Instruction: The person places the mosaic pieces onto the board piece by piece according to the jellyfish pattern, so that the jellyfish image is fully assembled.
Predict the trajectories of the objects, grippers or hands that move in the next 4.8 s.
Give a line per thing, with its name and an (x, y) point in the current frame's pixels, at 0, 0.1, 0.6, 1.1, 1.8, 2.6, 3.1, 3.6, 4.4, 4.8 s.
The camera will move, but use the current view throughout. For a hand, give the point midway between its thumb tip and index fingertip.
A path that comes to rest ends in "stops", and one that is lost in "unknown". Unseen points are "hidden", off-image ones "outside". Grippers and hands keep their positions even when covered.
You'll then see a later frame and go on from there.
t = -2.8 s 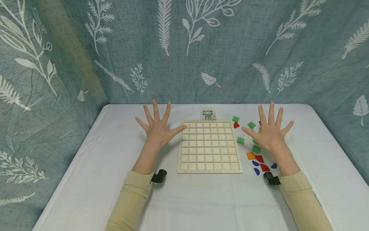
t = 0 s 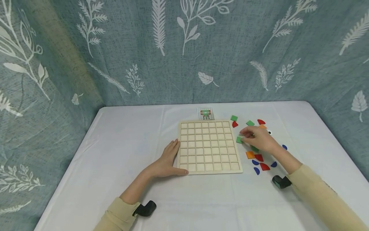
red quarter-circle tile: (235, 124) (235, 124) (235, 126) (238, 127) (220, 129) stops
green square tile: (239, 140) (239, 140) (239, 140) (239, 140) hidden hidden (240, 140) (239, 136) (214, 130) (212, 131)
right hand: (231, 135) (232, 132) (226, 125) (229, 127) (212, 130) (214, 128) (231, 138) (230, 135) (207, 128) (206, 130)

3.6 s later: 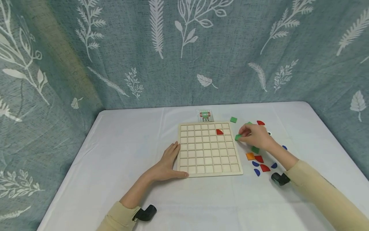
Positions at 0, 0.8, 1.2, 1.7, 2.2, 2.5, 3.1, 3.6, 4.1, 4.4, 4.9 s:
green square tile: (238, 137) (214, 132) stops
green square tile: (250, 123) (250, 123) (250, 123) (248, 125) (247, 126) (246, 126) (216, 131) (205, 134) stops
right hand: (230, 136) (206, 129) (205, 132) (232, 122) (238, 126) (237, 125) (209, 131) (198, 133) (219, 120) (226, 120) (225, 122)

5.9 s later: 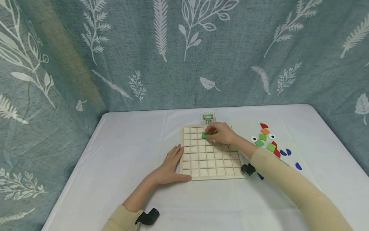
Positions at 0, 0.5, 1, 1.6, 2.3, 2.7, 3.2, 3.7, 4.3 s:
red quarter-circle tile: (275, 144) (275, 144) (275, 144) (273, 144) (270, 143) (269, 142) (236, 133) (199, 135) (194, 135)
right hand: (198, 135) (193, 136) (210, 130) (259, 138) (259, 142) (257, 141) (225, 132) (190, 135) (185, 135)

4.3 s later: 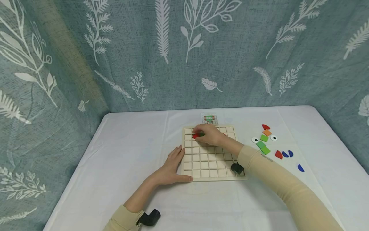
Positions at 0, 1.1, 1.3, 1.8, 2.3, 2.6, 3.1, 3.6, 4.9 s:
orange square tile: (256, 160) (256, 160) (256, 160) (256, 160) (256, 160) (256, 160) (255, 158) (235, 144) (226, 141)
right hand: (186, 136) (226, 131) (243, 132) (260, 137) (258, 135) (249, 144) (245, 157) (227, 144) (248, 141)

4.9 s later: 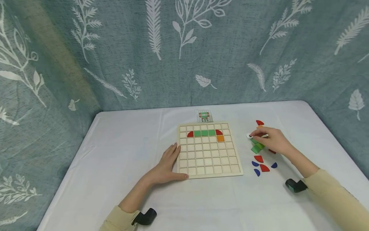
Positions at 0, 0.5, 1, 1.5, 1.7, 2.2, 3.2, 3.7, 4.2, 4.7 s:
red quarter-circle tile: (259, 158) (256, 158) (253, 157) (253, 157) (252, 157) (227, 146) (221, 145) stops
lime green square tile: (260, 146) (260, 146) (260, 146) (260, 146) (260, 146) (260, 146) (260, 146) (260, 146) (260, 145) (252, 143)
right hand: (242, 137) (247, 157) (242, 156) (242, 156) (241, 156) (217, 146) (222, 139) (251, 140) (250, 145) (243, 143)

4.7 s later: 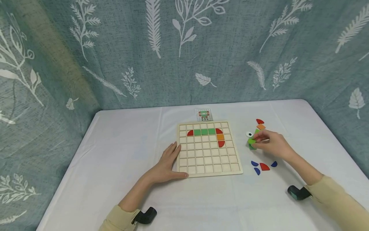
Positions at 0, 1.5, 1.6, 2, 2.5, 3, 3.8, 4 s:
lime green square tile: (252, 142) (243, 146) stops
green square tile: (253, 147) (246, 143) (244, 142) (216, 144) stops
green square tile: (256, 138) (256, 138) (256, 138) (256, 138) (256, 138) (256, 138) (251, 140) (235, 140)
right hand: (243, 141) (237, 143) (235, 142) (209, 144) (215, 140) (249, 137) (241, 139) (227, 140)

